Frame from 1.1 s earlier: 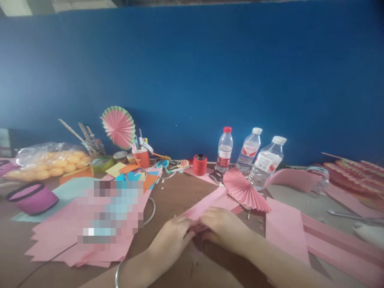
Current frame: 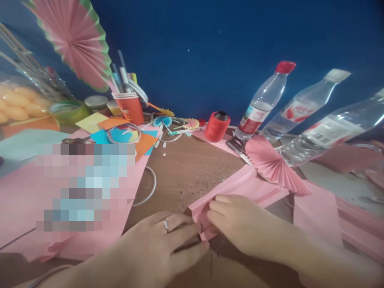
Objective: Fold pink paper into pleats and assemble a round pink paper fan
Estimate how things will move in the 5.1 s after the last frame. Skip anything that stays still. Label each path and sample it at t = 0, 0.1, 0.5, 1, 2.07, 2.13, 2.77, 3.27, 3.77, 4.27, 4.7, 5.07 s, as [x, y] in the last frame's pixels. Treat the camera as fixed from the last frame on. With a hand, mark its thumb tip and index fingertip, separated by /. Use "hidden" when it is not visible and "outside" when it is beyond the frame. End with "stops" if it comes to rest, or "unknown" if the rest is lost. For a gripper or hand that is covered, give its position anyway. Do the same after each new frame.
pink paper being pleated: [240, 200] [239, 199] [237, 197] [224, 207] [223, 203] [223, 203] [209, 200] [211, 216] [215, 213] stops
left hand: [182, 263]/[212, 249] [183, 262]/[211, 243] [189, 257]/[213, 241] [172, 241]/[183, 237] unknown
right hand: [222, 223]/[220, 229] [221, 224]/[221, 231] [220, 224]/[220, 232] [220, 217]/[219, 224] [226, 216]/[223, 220] [224, 217]/[223, 219] [217, 225]/[210, 224] outside/[196, 244] [215, 274]/[219, 267] [213, 272]/[228, 273] [216, 270]/[225, 275] [219, 267]/[228, 278]

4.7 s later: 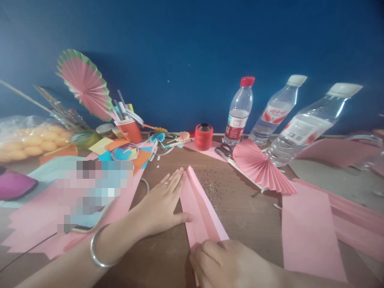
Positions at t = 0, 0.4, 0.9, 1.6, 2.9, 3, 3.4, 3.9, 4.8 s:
pink paper being pleated: [200, 218] [201, 218] [200, 214] [199, 212] [190, 189] [191, 188] [192, 187] [197, 195] [201, 230]
left hand: [191, 215]/[187, 175] [192, 218]/[187, 174] [193, 220]/[187, 175] [192, 220]/[186, 177] [171, 211]/[175, 207] unknown
right hand: [200, 271]/[208, 277] [204, 269]/[212, 279] [189, 256]/[196, 253] outside/[188, 236] [230, 201]/[235, 209] [234, 200]/[240, 211] [208, 204]/[205, 202] [218, 197]/[217, 204] [217, 222]/[218, 226]

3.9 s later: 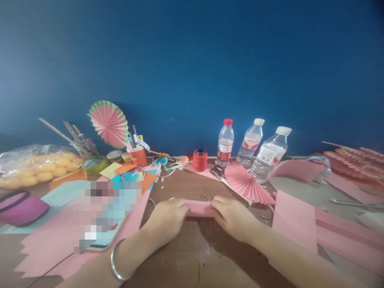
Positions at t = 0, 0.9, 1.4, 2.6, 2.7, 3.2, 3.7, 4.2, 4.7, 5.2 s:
pink paper being pleated: [200, 209] [205, 241] [204, 238] [213, 219] [211, 219] [218, 217] [218, 215] [219, 214] [216, 217] [207, 239]
left hand: [185, 210]/[185, 217] [178, 234]/[188, 236] [190, 228]/[187, 232] [196, 236]/[196, 245] [190, 236]/[192, 246] [180, 249]/[177, 253] [175, 264]/[191, 246] [182, 264]/[192, 250] [164, 248]/[187, 232] [178, 213]/[184, 207]
right hand: [216, 209]/[216, 216] [218, 232]/[218, 237] [219, 226]/[223, 226] [210, 233]/[206, 237] [212, 230]/[208, 235] [194, 237]/[199, 242] [199, 239]/[201, 239] [205, 234]/[204, 237] [203, 226]/[203, 226] [203, 242]/[204, 240]

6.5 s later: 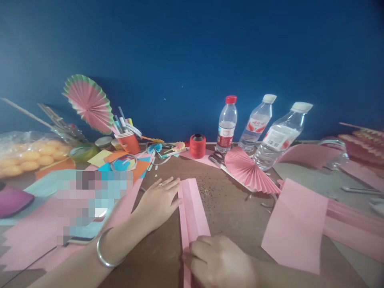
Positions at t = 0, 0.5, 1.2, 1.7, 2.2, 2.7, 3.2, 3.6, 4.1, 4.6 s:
pink paper being pleated: [194, 222] [195, 222] [195, 224] [195, 224] [195, 226] [197, 201] [197, 204] [197, 212] [200, 226] [200, 231]
left hand: [181, 198]/[182, 184] [181, 203]/[183, 199] [188, 231]/[184, 191] [186, 220]/[185, 191] [189, 225]/[183, 193] [183, 215]/[183, 218] [178, 209]/[179, 215] [192, 215]/[188, 223] [180, 217]/[184, 219] [181, 227]/[187, 224]
right hand: [190, 268]/[187, 262] [189, 278]/[189, 266] [192, 270]/[191, 270] [184, 272]/[187, 251] outside/[184, 253] [210, 210]/[206, 212] [213, 205]/[213, 211] [204, 212]/[207, 219] [214, 212]/[210, 213] [211, 224]/[206, 224]

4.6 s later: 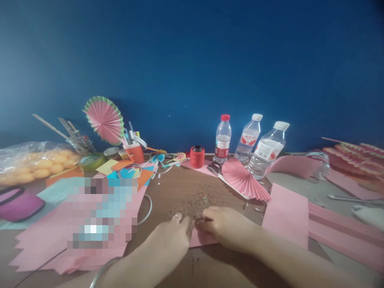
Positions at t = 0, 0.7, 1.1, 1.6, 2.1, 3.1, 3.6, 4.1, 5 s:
pink paper being pleated: [200, 235] [203, 240] [203, 241] [200, 215] [200, 214] [201, 217] [195, 225] [196, 228] [197, 229]
left hand: [182, 232]/[187, 229] [195, 231]/[196, 219] [182, 230]/[188, 236] [176, 228]/[185, 230] [183, 216]/[188, 227] [183, 218]/[189, 218] [189, 217]/[192, 197] [190, 238]/[192, 196] unknown
right hand: [210, 228]/[205, 228] [224, 227]/[218, 226] [218, 223]/[219, 227] [214, 220]/[215, 223] [214, 213]/[213, 217] [212, 229]/[214, 238] [193, 257]/[195, 239] [198, 267]/[198, 239] [200, 266]/[195, 223]

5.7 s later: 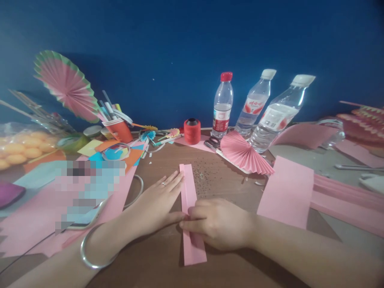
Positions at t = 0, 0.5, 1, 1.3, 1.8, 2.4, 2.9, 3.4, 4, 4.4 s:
pink paper being pleated: [190, 206] [189, 207] [190, 208] [189, 207] [189, 204] [193, 181] [192, 180] [193, 197] [196, 198] [196, 199]
left hand: [185, 215]/[186, 177] [186, 217]/[186, 177] [186, 217]/[185, 177] [185, 216]/[185, 177] [184, 206]/[184, 167] [174, 190]/[184, 188] [180, 182]/[182, 184] [175, 191]/[181, 195] [169, 205]/[180, 205] [181, 199]/[183, 201]
right hand: [196, 232]/[182, 229] [199, 245]/[185, 244] [208, 235]/[192, 246] [193, 266]/[186, 255] [191, 262]/[188, 251] [207, 189]/[203, 192] [209, 180]/[208, 186] [207, 189]/[203, 191] [210, 196]/[210, 201] [212, 193]/[213, 193]

